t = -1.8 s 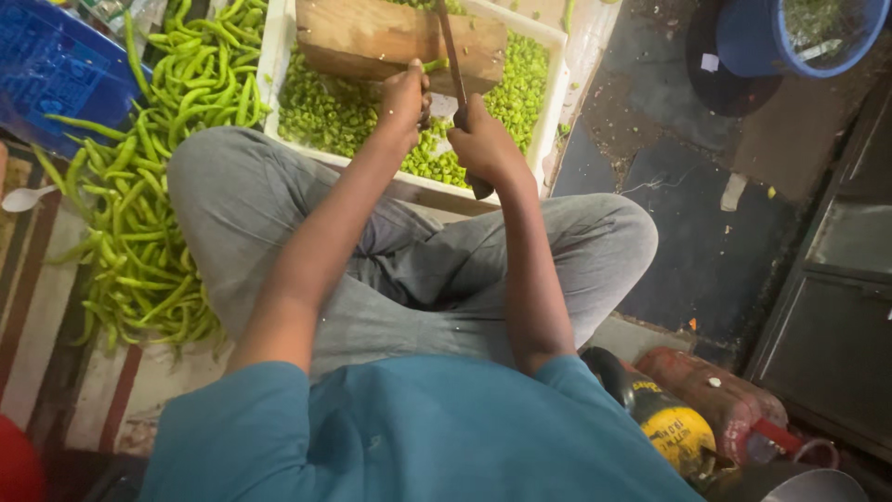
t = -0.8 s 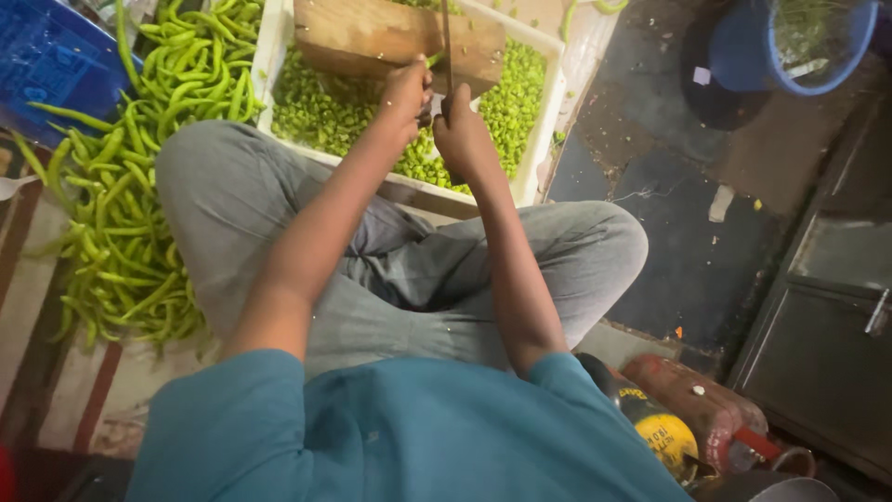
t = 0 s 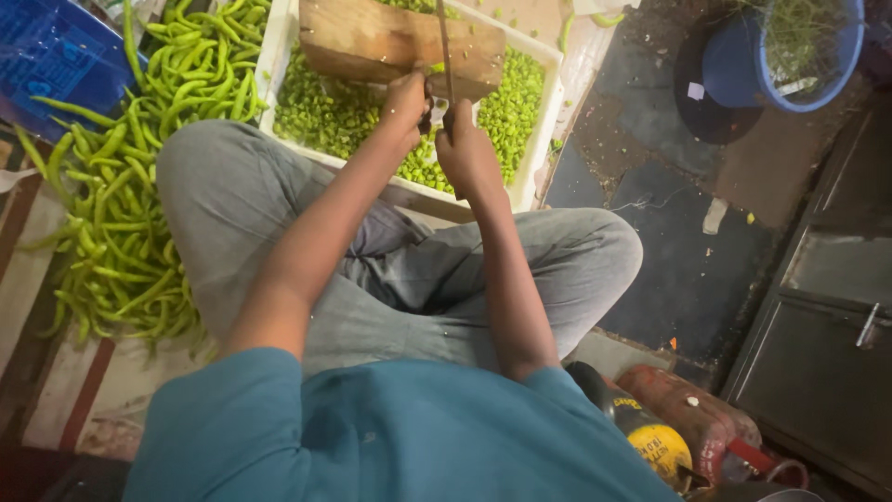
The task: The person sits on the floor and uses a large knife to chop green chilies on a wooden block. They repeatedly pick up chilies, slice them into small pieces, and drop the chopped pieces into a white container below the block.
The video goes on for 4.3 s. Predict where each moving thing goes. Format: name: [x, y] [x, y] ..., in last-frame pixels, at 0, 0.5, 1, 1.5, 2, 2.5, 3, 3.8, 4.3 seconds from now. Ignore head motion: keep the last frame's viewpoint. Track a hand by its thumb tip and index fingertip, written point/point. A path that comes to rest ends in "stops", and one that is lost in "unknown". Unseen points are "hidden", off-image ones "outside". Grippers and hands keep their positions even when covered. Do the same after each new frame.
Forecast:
large knife: [447, 70] [434, 65] [429, 72] [431, 67] [434, 70] [427, 73] [427, 63] [368, 90] [405, 20]
left hand: [420, 67]/[427, 87] [418, 63]/[426, 88] [416, 62]/[425, 85] [416, 65]/[426, 86] [419, 71]/[427, 88] [419, 71]/[428, 84] [417, 65]/[423, 84] outside outside
right hand: [441, 130]/[452, 117] [438, 126]/[449, 109] [432, 136]/[442, 120] [430, 133]/[442, 120] [438, 135]/[451, 122] [440, 135]/[449, 119] [438, 130]/[449, 111] [414, 175]/[422, 154] [420, 125]/[431, 92]

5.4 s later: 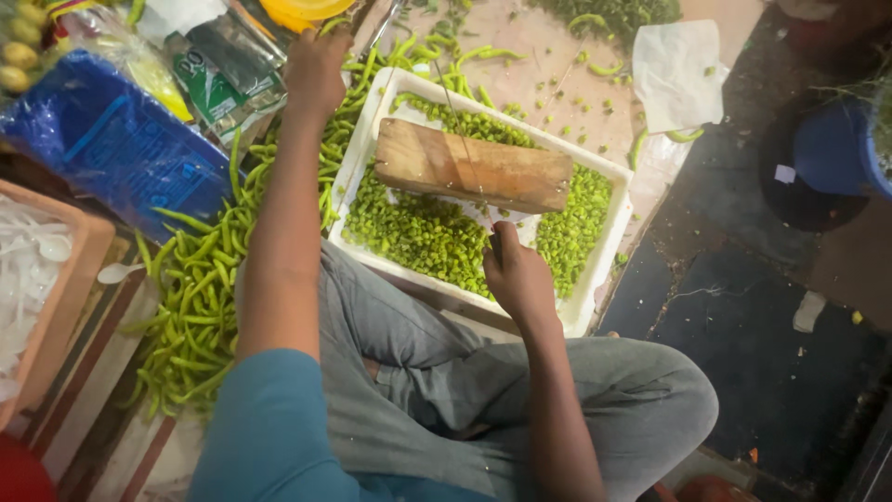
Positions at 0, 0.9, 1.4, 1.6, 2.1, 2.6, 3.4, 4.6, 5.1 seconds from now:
large knife: [471, 160] [496, 170] [486, 188] [480, 167] [484, 163] [486, 168] [484, 166] [468, 159] [462, 169]
green chili: [332, 25] [428, 143] [444, 166] [442, 166] [446, 166] [448, 175] [449, 177] [438, 171] [439, 174]
left hand: [329, 62]/[345, 32] [413, 143]/[405, 144] [430, 162]/[416, 162] [430, 165]/[416, 165] [436, 169]/[421, 170] [439, 177]/[425, 176] [440, 178]/[428, 177] [439, 180]/[424, 174] [433, 176]/[423, 166]
right hand: [485, 250]/[497, 227] [495, 252]/[512, 238] [487, 260]/[502, 253] [475, 236]/[491, 226] [477, 233]/[493, 225] [482, 239]/[497, 232] [477, 233]/[492, 227] [464, 226]/[480, 219] [464, 248]/[480, 238]

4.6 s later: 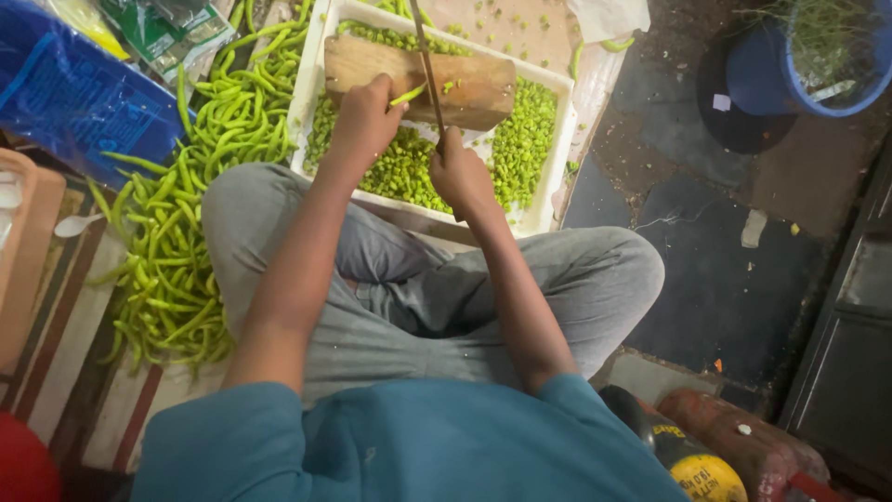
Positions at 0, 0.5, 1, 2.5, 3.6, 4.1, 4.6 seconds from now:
large knife: [431, 84] [426, 89] [424, 85] [417, 87] [415, 88] [404, 74] [406, 67]
left hand: [405, 106]/[390, 101] [399, 102]/[388, 91] [400, 100]/[392, 91] [398, 96]/[405, 94] [397, 98]/[396, 86] [388, 96]/[393, 88] [390, 85]/[390, 83]
right hand: [433, 153]/[448, 146] [435, 168]/[450, 159] [426, 150]/[440, 143] [425, 153]/[438, 142] [421, 154]/[436, 144] [416, 162]/[428, 151] [413, 154]/[425, 142]

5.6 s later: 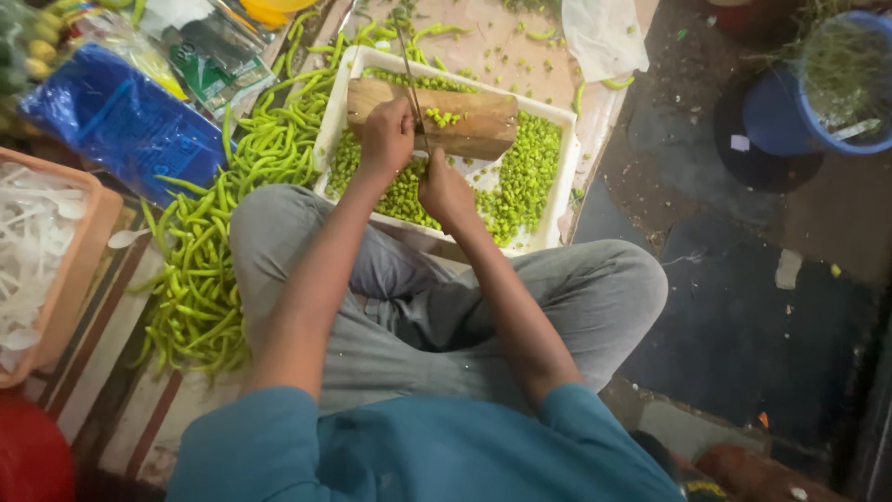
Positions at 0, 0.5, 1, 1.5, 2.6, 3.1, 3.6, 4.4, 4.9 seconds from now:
large knife: [415, 100] [420, 124] [414, 117] [415, 132] [424, 91] [424, 109] [417, 122] stops
green chili: hidden hidden hidden hidden hidden [361, 95] [326, 107] [318, 124] [376, 127]
left hand: [407, 120]/[404, 121] [402, 123]/[399, 123] [406, 132]/[404, 129] [404, 130]/[397, 129] [343, 46]/[338, 27] [353, 97]/[335, 78] [306, 103]/[293, 91] [318, 125]/[312, 117] [367, 130]/[351, 118]
right hand: [426, 178]/[436, 168] [427, 194]/[439, 186] [425, 190]/[434, 179] [432, 204]/[440, 189] [431, 170]/[440, 159] [434, 178]/[445, 166] [437, 194]/[450, 187] [412, 191]/[422, 174] [433, 192]/[446, 178]

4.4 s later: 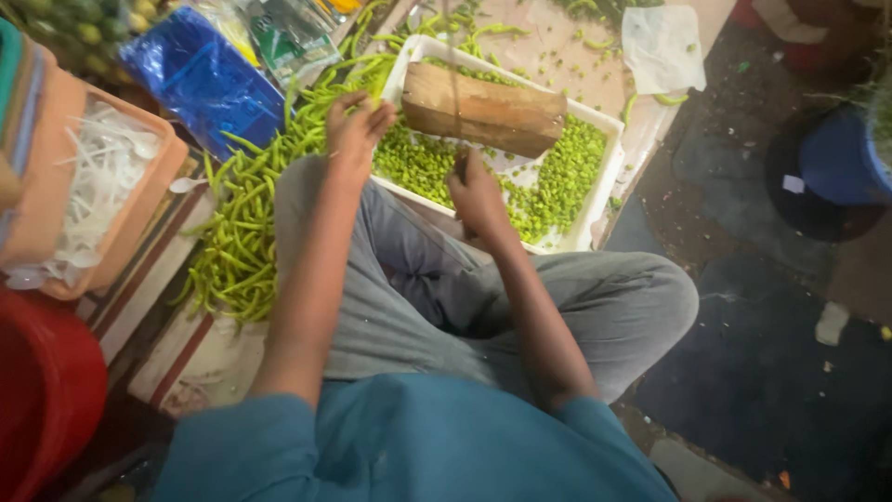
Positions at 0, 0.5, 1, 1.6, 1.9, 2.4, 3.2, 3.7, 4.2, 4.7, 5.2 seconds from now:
green chili: [368, 103] [422, 112] [429, 109] [416, 94] [408, 95] [413, 111] [430, 120] [433, 120] [434, 116] [437, 119] [439, 124]
left hand: [367, 104]/[363, 96] [413, 114]/[400, 100] [423, 108]/[407, 89] [413, 107]/[410, 96] [403, 103]/[401, 99] [406, 120]/[406, 133] [428, 123]/[431, 145] [424, 118]/[430, 143] [428, 114]/[421, 139] [432, 118]/[421, 136] [432, 122]/[421, 141]
right hand: [448, 175]/[460, 160] [469, 178]/[483, 166] [458, 171]/[472, 166] [456, 172]/[467, 163] [458, 172]/[469, 164] [458, 174]/[470, 166] [455, 168]/[471, 164] [468, 164]/[479, 165] [459, 164]/[473, 168] [459, 159]/[471, 157] [453, 161]/[466, 158]

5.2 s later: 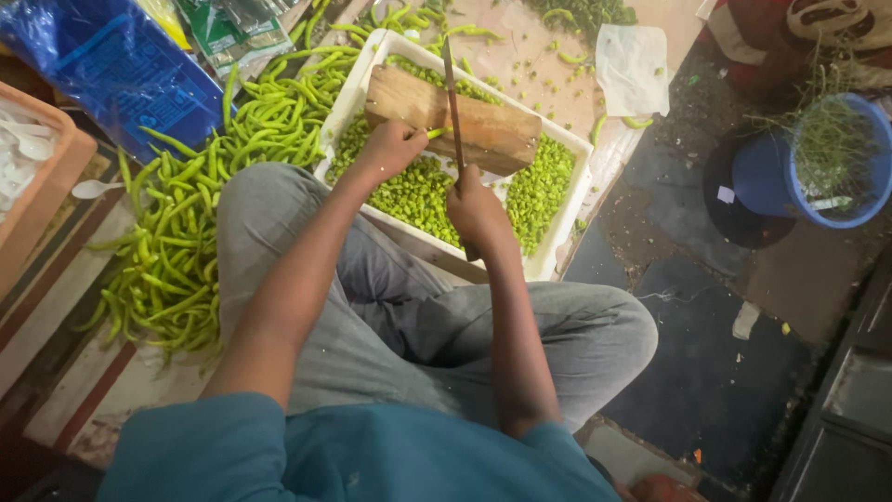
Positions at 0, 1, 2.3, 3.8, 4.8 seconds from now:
large knife: [454, 119] [447, 109] [448, 90] [441, 102] [432, 89]
green chili: [431, 134] [431, 131] [430, 121] [419, 120] [421, 111]
left hand: [423, 131]/[408, 150] [428, 124]/[418, 147] [421, 114]/[421, 143] [411, 106]/[408, 133] [414, 106]/[412, 137]
right hand: [449, 184]/[462, 180] [438, 178]/[455, 170] [438, 173]/[454, 161] [442, 178]/[453, 160] [429, 166]/[444, 157]

